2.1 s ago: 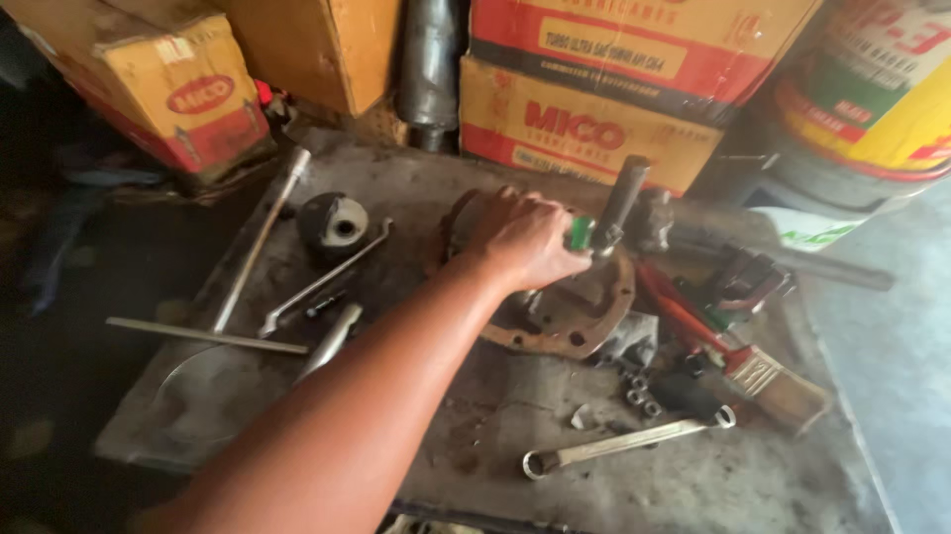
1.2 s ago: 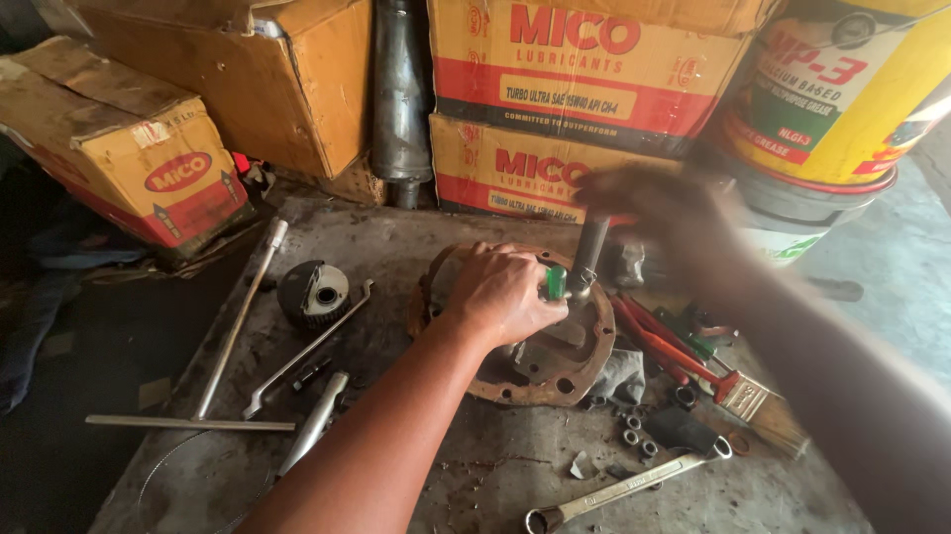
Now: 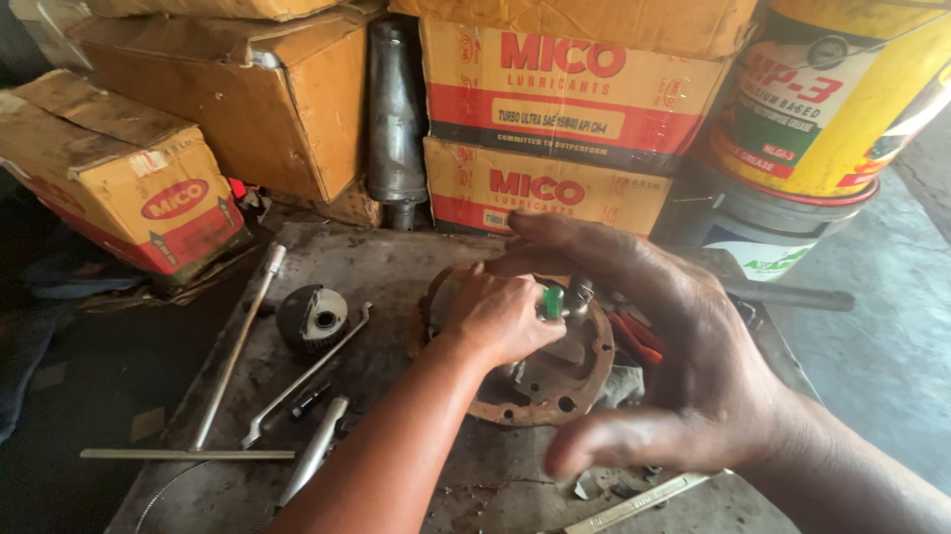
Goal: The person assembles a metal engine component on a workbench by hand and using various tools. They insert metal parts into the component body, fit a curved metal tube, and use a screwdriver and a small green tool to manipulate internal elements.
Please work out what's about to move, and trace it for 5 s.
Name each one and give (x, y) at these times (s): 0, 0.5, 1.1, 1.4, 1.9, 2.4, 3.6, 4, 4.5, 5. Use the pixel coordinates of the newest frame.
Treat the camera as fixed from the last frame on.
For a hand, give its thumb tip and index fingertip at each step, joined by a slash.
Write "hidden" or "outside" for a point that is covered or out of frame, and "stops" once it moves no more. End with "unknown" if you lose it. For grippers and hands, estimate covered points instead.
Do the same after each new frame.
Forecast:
green-handled screwdriver: (551, 303) (550, 298) (559, 310) (564, 317) (563, 318) (561, 316) (554, 332) (549, 349) (549, 359) (546, 359)
left hand: (557, 322)/(535, 319) (565, 326)/(539, 309) (562, 322)/(536, 308) (560, 317)/(543, 304) (572, 326)/(539, 301) (556, 327)/(531, 287) (533, 332)/(532, 312) (532, 333)/(532, 310) (525, 357)/(516, 264) (528, 341)/(511, 269)
right hand: (561, 458)/(537, 222) (544, 318)/(536, 267) (555, 304)/(546, 286) (562, 293)/(562, 278) (569, 298)/(557, 277) (553, 304)/(550, 291) (552, 300)/(560, 306) (541, 322)/(556, 319) (534, 340)/(539, 330) (530, 355)/(544, 335)

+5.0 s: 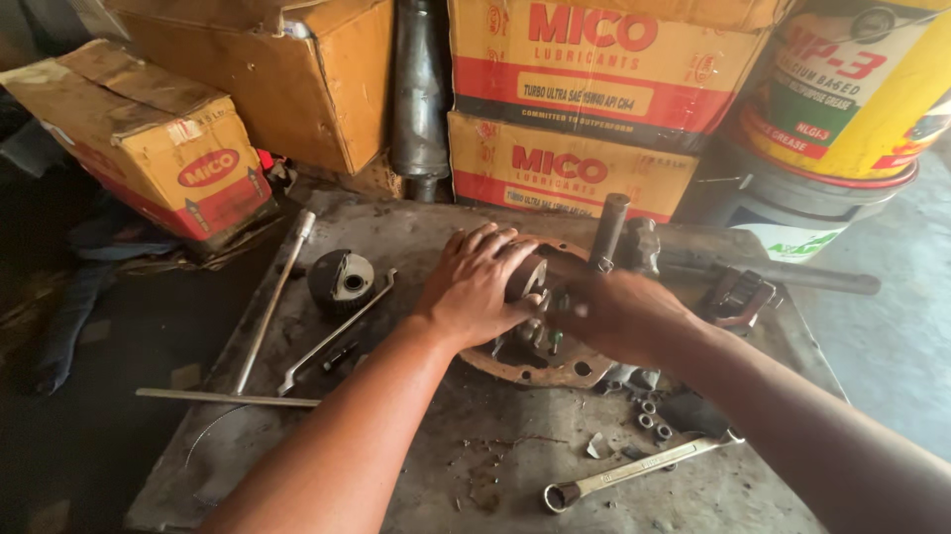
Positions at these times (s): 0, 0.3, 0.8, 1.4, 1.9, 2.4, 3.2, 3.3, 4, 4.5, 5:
green-handled screwdriver: (559, 319) (571, 302) (566, 302) (564, 293) (574, 276) (540, 295) (523, 289) (519, 286) (552, 271) (533, 276) (535, 272)
left hand: (543, 304)/(528, 237) (536, 305)/(529, 240) (538, 306)/(529, 240) (533, 307)/(524, 242) (531, 266)/(519, 244) (531, 266)/(520, 245) (513, 280)/(520, 242) (508, 281)/(522, 242) (520, 272)/(518, 243) (499, 282)/(518, 244) (513, 281)/(517, 245)
right hand: (543, 314)/(558, 298) (567, 294)/(576, 288) (552, 313)/(555, 298) (557, 303)/(559, 291) (557, 282)/(560, 269) (530, 318)/(529, 290) (500, 304)/(520, 289) (498, 304)/(515, 284) (532, 278)/(540, 279) (507, 291)/(533, 291) (519, 284)/(543, 286)

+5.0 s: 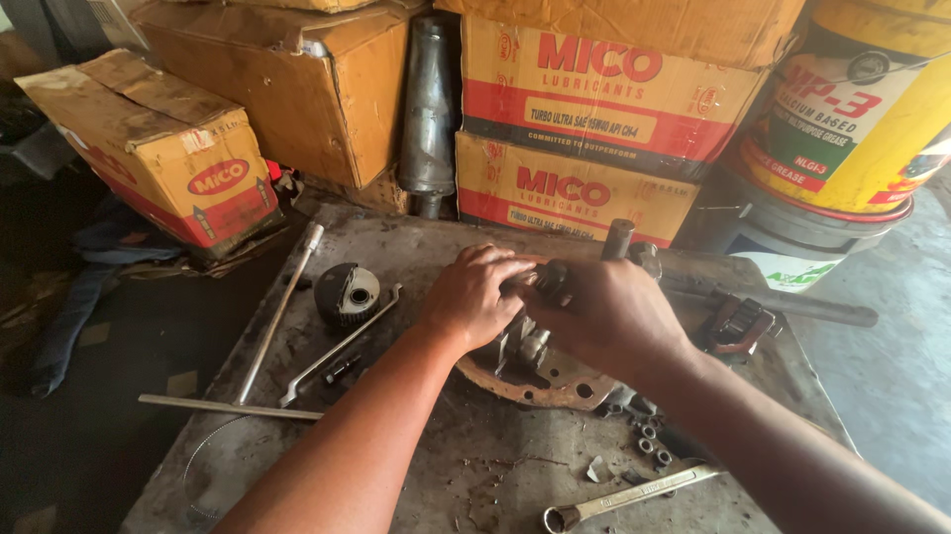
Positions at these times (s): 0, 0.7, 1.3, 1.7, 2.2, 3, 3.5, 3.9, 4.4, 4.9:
green-handled screwdriver: (544, 291) (541, 329) (530, 326) (523, 330) (528, 342) (539, 336) stops
left hand: (519, 299)/(524, 263) (536, 285)/(526, 263) (536, 286)/(524, 263) (513, 276)/(488, 248) (510, 278)/(464, 236) (508, 279)/(464, 259) (508, 278)/(467, 259) (509, 278)/(467, 260) (509, 280)/(472, 263) (507, 278)/(465, 259)
right hand: (528, 302)/(551, 304) (520, 347)/(533, 322) (508, 335)/(523, 335) (499, 335)/(506, 325) (514, 361)/(500, 338) stops

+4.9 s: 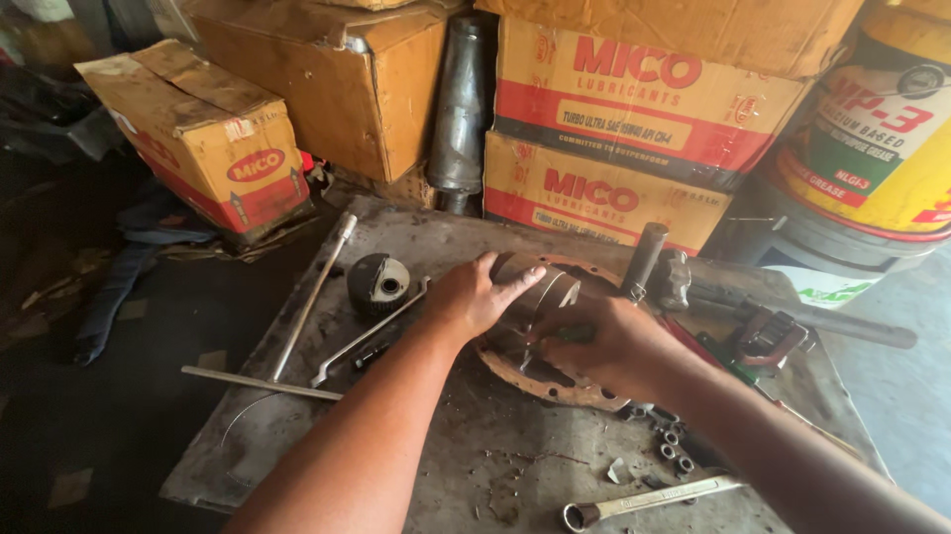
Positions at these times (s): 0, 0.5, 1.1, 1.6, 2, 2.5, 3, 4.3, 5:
right hand: (546, 356)/(536, 339) (541, 359)/(529, 343) (545, 355)/(536, 338) (540, 358)/(532, 345) (542, 355)/(537, 342) (546, 355)/(537, 345) (545, 357)/(534, 344) (562, 343)/(565, 343) (548, 358)/(536, 346)

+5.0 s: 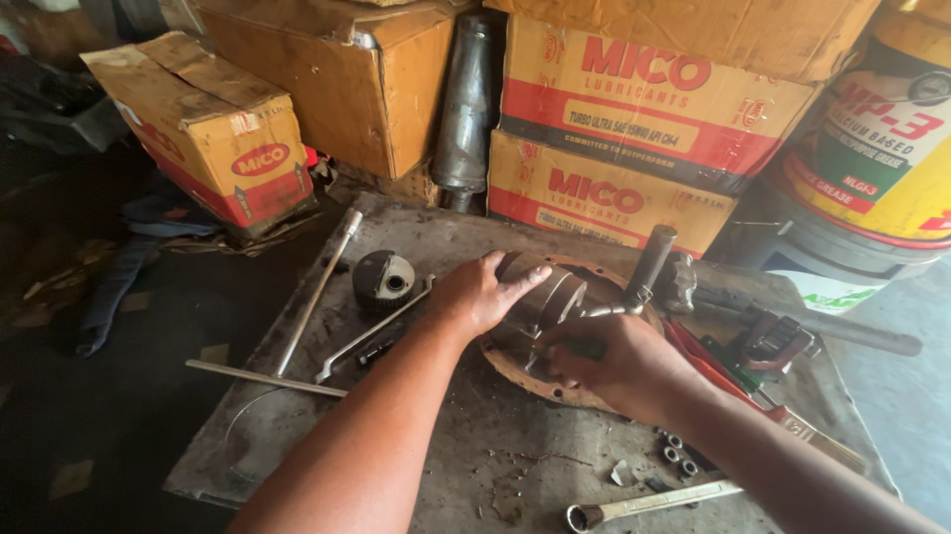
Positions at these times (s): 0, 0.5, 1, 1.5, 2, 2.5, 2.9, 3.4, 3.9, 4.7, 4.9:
green-handled screwdriver: (581, 349) (594, 351) (586, 348) (586, 355) (594, 348) (596, 358) (600, 353) (580, 345) (600, 344) (683, 344) (663, 347)
left hand: (550, 274)/(504, 253) (549, 275)/(507, 255) (549, 276)/(503, 253) (546, 273)/(510, 258) (548, 276)/(510, 256) (549, 275)/(509, 255) (547, 275)/(506, 256) (547, 273)/(503, 253) (544, 275)/(505, 258) (610, 332)/(593, 256) (594, 322)/(578, 257)
right hand: (557, 359)/(545, 346) (566, 364)/(546, 350) (561, 360)/(546, 350) (562, 363)/(542, 356) (568, 358)/(553, 350) (570, 377)/(548, 356) (570, 376)/(545, 356) (558, 358)/(545, 353) (569, 358)/(552, 353) (648, 365)/(633, 361) (643, 366)/(622, 361)

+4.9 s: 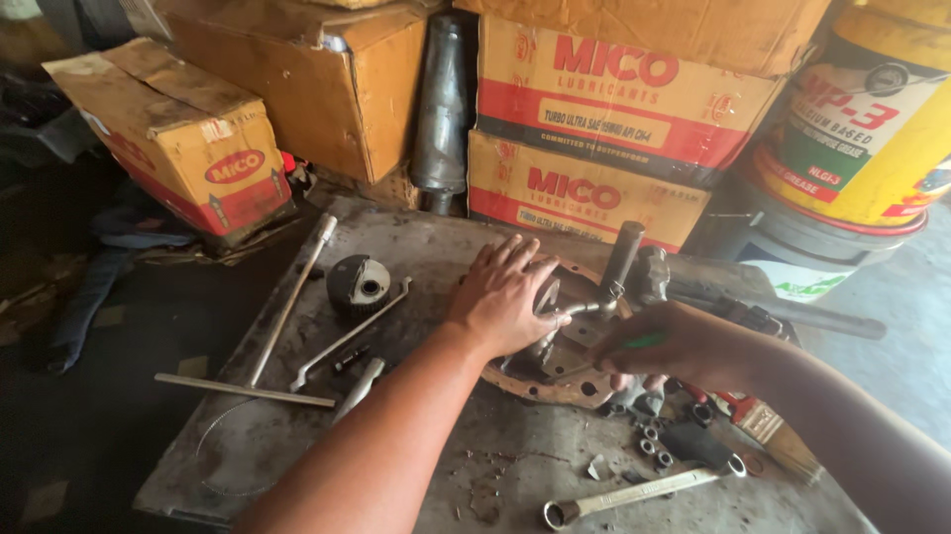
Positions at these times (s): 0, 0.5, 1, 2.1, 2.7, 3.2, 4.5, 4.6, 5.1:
green-handled screwdriver: (635, 344) (602, 353) (591, 348) (566, 312) (585, 303) (564, 305) (557, 307) (568, 312) (556, 312)
left hand: (568, 321)/(552, 257) (559, 311)/(543, 260) (555, 310)/(545, 260) (547, 303)/(545, 254) (557, 336)/(557, 273) (570, 352)/(558, 268) (569, 360)/(558, 259) (566, 365)/(556, 263) (565, 370)/(558, 265)
right hand: (615, 363)/(597, 359) (567, 371)/(557, 352) (559, 354)/(562, 361) (544, 312)/(560, 322) (567, 288)/(577, 307) (546, 296)/(571, 319) (554, 320)/(548, 307) (555, 307)/(563, 314) (547, 305)/(559, 329)

